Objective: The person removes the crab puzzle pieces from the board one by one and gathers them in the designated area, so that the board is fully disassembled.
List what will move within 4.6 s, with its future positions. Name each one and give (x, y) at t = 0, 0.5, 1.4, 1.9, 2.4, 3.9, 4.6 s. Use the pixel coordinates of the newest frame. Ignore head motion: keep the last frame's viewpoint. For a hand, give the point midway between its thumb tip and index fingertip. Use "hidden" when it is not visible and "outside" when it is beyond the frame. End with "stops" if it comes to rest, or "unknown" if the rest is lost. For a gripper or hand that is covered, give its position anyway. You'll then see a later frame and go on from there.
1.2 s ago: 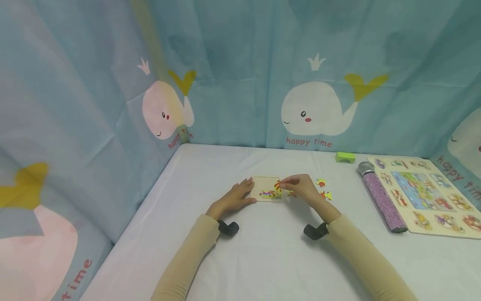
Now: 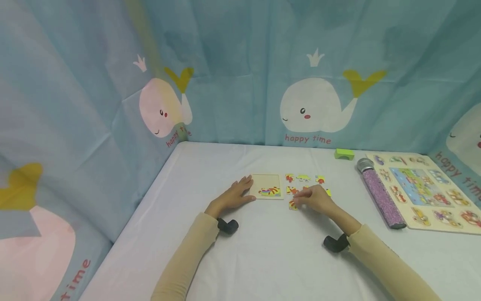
purple and yellow crab puzzle piece: (265, 191) (265, 191) (264, 193) (264, 193) (265, 192) (309, 204) (308, 205)
right hand: (289, 201) (264, 188) (264, 195) (264, 194) (264, 194) (309, 202) (312, 206)

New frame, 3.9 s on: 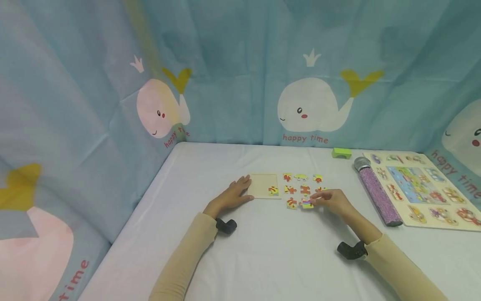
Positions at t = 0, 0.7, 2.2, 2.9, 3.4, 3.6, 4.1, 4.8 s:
yellow and red corner puzzle piece: (274, 191) (274, 191) (273, 190) (273, 190) (274, 190) (274, 190) (289, 186) (327, 205)
right hand: (306, 201) (310, 205) (268, 191) (269, 190) (271, 187) (271, 187) (288, 185) (325, 202)

